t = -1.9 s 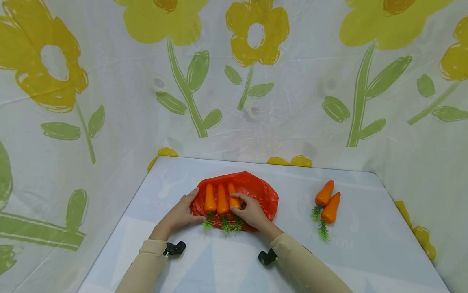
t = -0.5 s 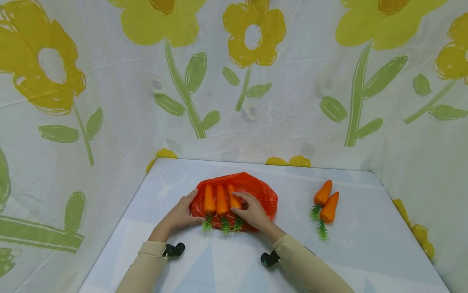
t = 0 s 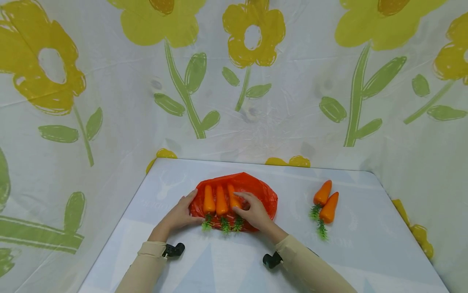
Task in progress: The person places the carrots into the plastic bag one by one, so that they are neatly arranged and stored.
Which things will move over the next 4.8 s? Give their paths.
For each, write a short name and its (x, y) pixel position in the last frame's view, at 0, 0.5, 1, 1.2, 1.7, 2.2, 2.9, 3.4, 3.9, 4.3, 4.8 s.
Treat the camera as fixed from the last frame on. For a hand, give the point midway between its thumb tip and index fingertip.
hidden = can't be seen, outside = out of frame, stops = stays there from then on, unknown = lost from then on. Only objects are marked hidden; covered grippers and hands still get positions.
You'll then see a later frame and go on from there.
right hand: (231, 202) (234, 202) (237, 202) (238, 202) (242, 201) (247, 201) (253, 202) (258, 203) (262, 204) (266, 205) (271, 206)

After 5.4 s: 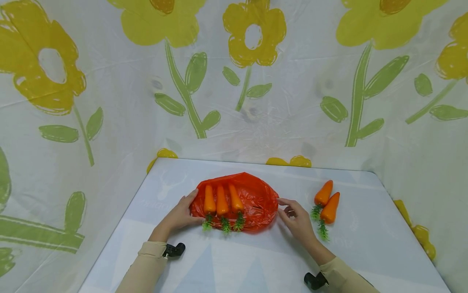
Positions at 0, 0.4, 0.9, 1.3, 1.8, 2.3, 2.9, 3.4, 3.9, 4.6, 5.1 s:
right hand: (277, 207) (281, 207) (286, 206) (291, 206) (295, 205) (302, 205) (307, 204) (313, 204) (320, 204) (326, 206) (326, 207)

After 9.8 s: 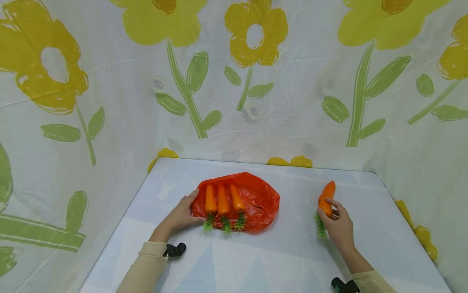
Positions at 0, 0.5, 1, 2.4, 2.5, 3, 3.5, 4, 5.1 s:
orange toy carrot with green leaves: (325, 204) (321, 202) (316, 201) (304, 198) (303, 198) (300, 198) (295, 197) (289, 196) (275, 196)
right hand: (322, 205) (317, 206) (312, 205) (301, 203) (301, 203) (297, 203) (291, 203) (285, 202) (273, 205)

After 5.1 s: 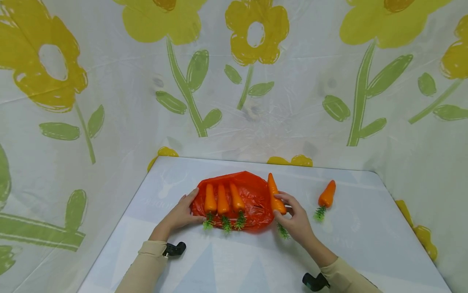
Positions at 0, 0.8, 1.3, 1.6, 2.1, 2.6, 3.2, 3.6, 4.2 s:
orange toy carrot with green leaves: (276, 195) (264, 198) (259, 198) (255, 199) (251, 199) (248, 198) stops
right hand: (273, 204) (262, 208) (256, 207) (252, 207) (247, 205) (244, 204) stops

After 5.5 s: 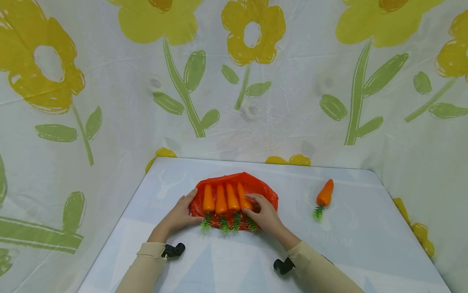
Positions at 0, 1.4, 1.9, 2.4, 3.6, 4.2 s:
right hand: (243, 204) (255, 203) (260, 202) (267, 201) (279, 202) (283, 201)

